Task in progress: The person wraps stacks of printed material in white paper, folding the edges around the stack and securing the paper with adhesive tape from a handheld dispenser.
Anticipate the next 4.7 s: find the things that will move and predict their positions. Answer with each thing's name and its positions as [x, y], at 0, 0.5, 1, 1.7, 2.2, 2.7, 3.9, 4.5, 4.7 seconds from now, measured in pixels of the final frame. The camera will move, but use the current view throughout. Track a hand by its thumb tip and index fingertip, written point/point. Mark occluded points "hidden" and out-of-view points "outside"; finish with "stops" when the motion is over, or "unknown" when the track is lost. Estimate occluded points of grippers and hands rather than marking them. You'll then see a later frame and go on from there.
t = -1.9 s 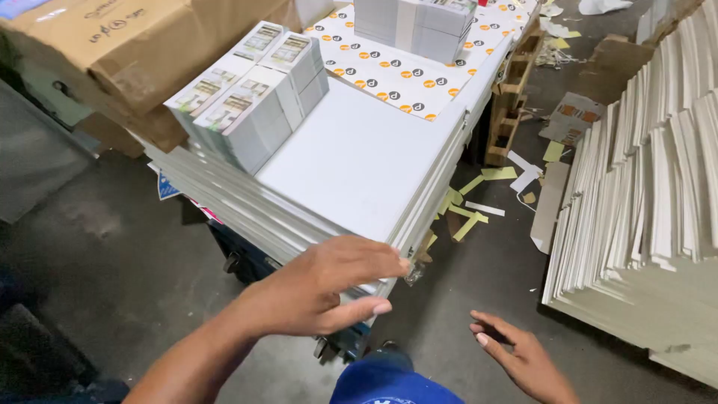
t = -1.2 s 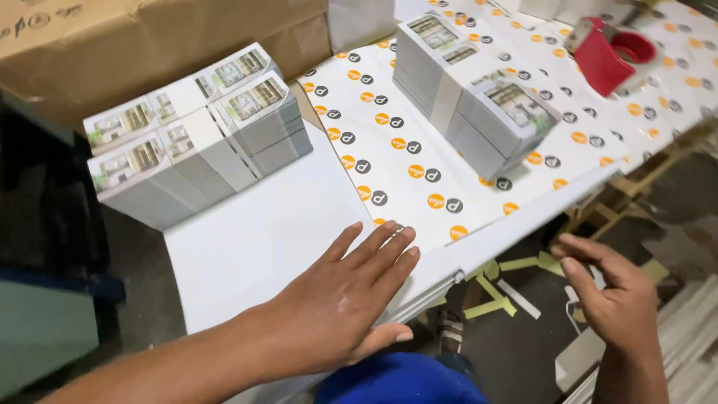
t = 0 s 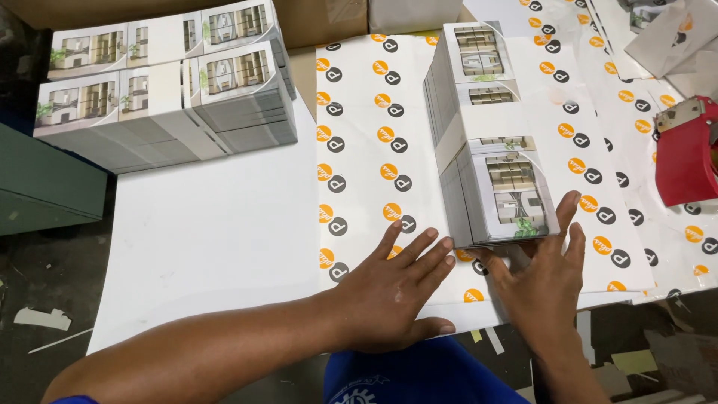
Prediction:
banded stack of printed cards: [488, 135] [490, 129] [491, 139] [486, 150] [461, 200] [485, 141] stops
white wrapping sheet with orange and black logos: [438, 180] [438, 180] [438, 180] [546, 208] [502, 215] [550, 198] [549, 199] [549, 199] [518, 206]
left hand: [449, 331]/[446, 257] [446, 328]/[443, 255] [444, 333]/[442, 264] [451, 127]/[412, 96] [453, 106]/[461, 82] [437, 179]/[436, 146] [424, 235]/[439, 146] [433, 240]/[435, 144] [421, 227]/[438, 138]
right hand: [483, 259]/[554, 201] [483, 253]/[558, 196] [613, 193]/[654, 171] [613, 132]/[605, 127] [485, 170]/[474, 140] [679, 170]/[676, 132] [491, 257]/[527, 202] [563, 271]/[594, 221] [626, 213]/[644, 189]

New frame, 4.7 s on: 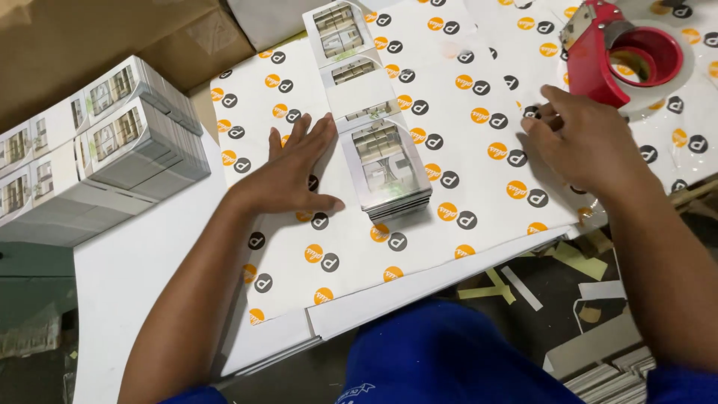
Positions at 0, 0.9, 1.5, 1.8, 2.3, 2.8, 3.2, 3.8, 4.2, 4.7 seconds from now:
banded stack of printed cards: [366, 110] [367, 138] [371, 115] [379, 156] [370, 163] [369, 157] [357, 151] [351, 170] [352, 162] [338, 158]
white wrapping sheet with orange and black logos: [432, 157] [400, 151] [421, 158] [407, 152] [391, 159] [381, 138] [381, 116] [373, 132] [379, 132] [366, 128]
left hand: [338, 211]/[329, 124] [326, 74]/[302, 50] [320, 71]/[307, 49] [324, 67]/[315, 52] [334, 66]/[318, 48] [334, 69]/[312, 48] [324, 65]/[299, 44] [318, 71]/[291, 59] [338, 71]/[296, 61] [333, 74]/[293, 46]
right hand: [527, 126]/[544, 94] [359, 124]/[338, 91] [380, 92]/[360, 57] [346, 132]/[347, 117] [333, 151]/[348, 144] [437, 227]/[424, 225] [401, 117]/[383, 60] [339, 108]/[311, 45] [341, 85]/[310, 42] outside

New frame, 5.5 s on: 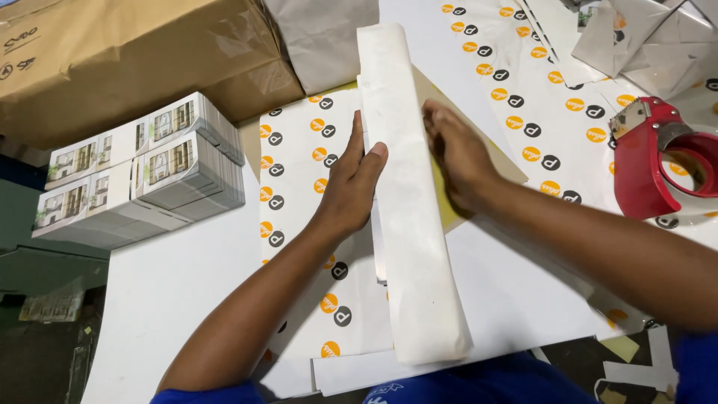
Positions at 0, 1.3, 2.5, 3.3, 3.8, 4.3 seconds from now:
banded stack of printed cards: [378, 230] [390, 241] hidden hidden hidden hidden
white wrapping sheet with orange and black logos: [409, 196] [418, 228] [350, 228] [353, 247] [368, 260] [372, 274]
left hand: [381, 146]/[358, 112] [375, 157]/[352, 123] [278, 163]/[273, 171] [359, 176]/[360, 152] [362, 205]/[363, 197] [364, 214]/[360, 209]
right hand: [442, 110]/[427, 102] [380, 217]/[382, 145] [358, 162]/[332, 139] [368, 162]/[341, 145] [358, 159]/[350, 154] [380, 165]/[373, 167]

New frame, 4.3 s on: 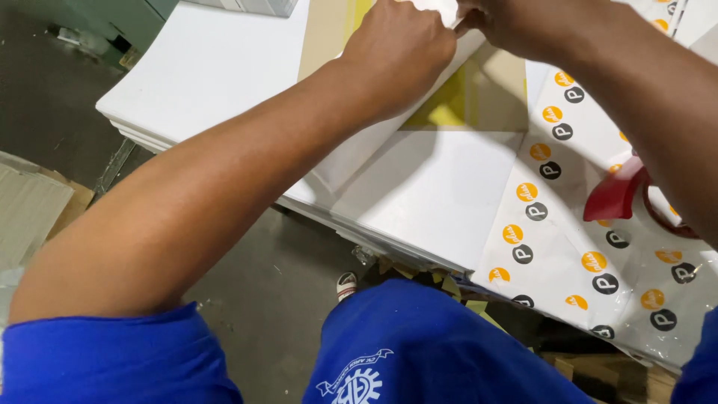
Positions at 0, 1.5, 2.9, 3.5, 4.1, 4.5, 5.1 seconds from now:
white wrapping sheet with orange and black logos: [387, 118] [445, 60] [438, 68] [430, 65] [430, 63] [437, 62] [423, 41]
red handheld tape dispenser: [639, 196] [639, 196] [639, 196] [639, 196] [639, 196] [639, 196] [655, 141]
left hand: [417, 52]/[418, 45] [418, 72]/[424, 30] [410, 72]/[420, 50] [409, 77]/[417, 47] [415, 70]/[421, 14] [430, 74]/[437, 19] [426, 59]/[422, 2]
right hand: [467, 20]/[460, 20] [472, 64]/[486, 67] [525, 62]/[516, 60] [450, 71]/[435, 33] [448, 69]/[438, 36] unknown

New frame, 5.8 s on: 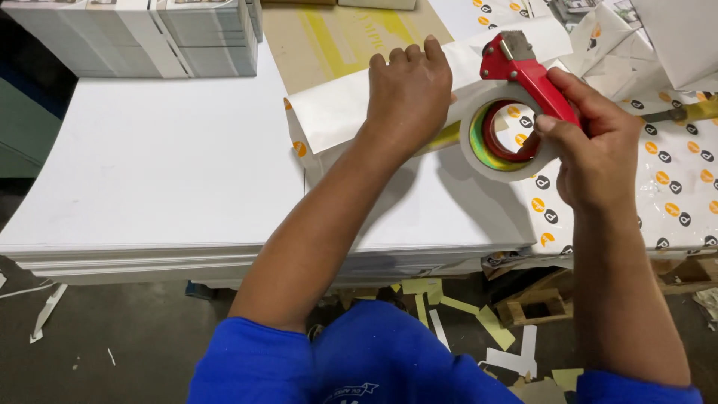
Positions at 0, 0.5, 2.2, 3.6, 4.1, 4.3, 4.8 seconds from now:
white wrapping sheet with orange and black logos: [432, 90] [438, 101] [427, 94] [445, 105] stops
red handheld tape dispenser: [518, 107] [522, 97] [646, 245] [550, 204] [568, 169] [575, 155] [589, 128]
left hand: [449, 97]/[427, 40] [448, 98]/[425, 45] [460, 95]/[441, 46] [441, 155]/[435, 178] [338, 63]/[324, 100] [338, 66]/[315, 100] [339, 73]/[315, 106]
right hand: [545, 123]/[551, 75] [512, 73]/[509, 54] [661, 287]/[640, 212] [562, 251]/[540, 176] unknown

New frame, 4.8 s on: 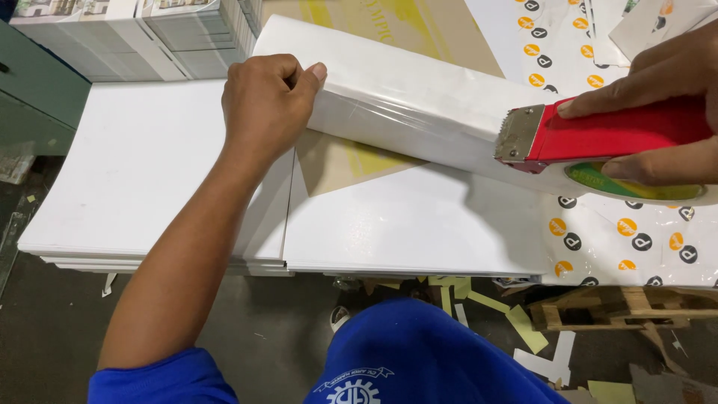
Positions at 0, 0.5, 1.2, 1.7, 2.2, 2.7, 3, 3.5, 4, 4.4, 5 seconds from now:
white wrapping sheet with orange and black logos: [432, 107] [437, 110] [412, 108] [405, 98] [384, 98] [381, 105] [406, 128] [411, 122] [407, 117] [399, 111] [414, 117]
red handheld tape dispenser: [606, 144] [611, 143] [648, 142] [677, 109] outside [619, 182] [621, 175] stops
left hand: [320, 68]/[295, 104] [310, 60]/[301, 80] [440, 177]/[475, 108] [462, 173]/[477, 89] [453, 165]/[452, 101] [508, 234]/[535, 139] [454, 139]/[448, 62] [384, 101]/[397, 36] [384, 132]/[398, 43] [340, 125]/[355, 30] [308, 127]/[333, 5]
right hand: [626, 165]/[580, 108] [625, 167]/[576, 112] [638, 164]/[594, 100] [552, 144]/[590, 91] [691, 274]/outside [589, 205]/[630, 175] unknown

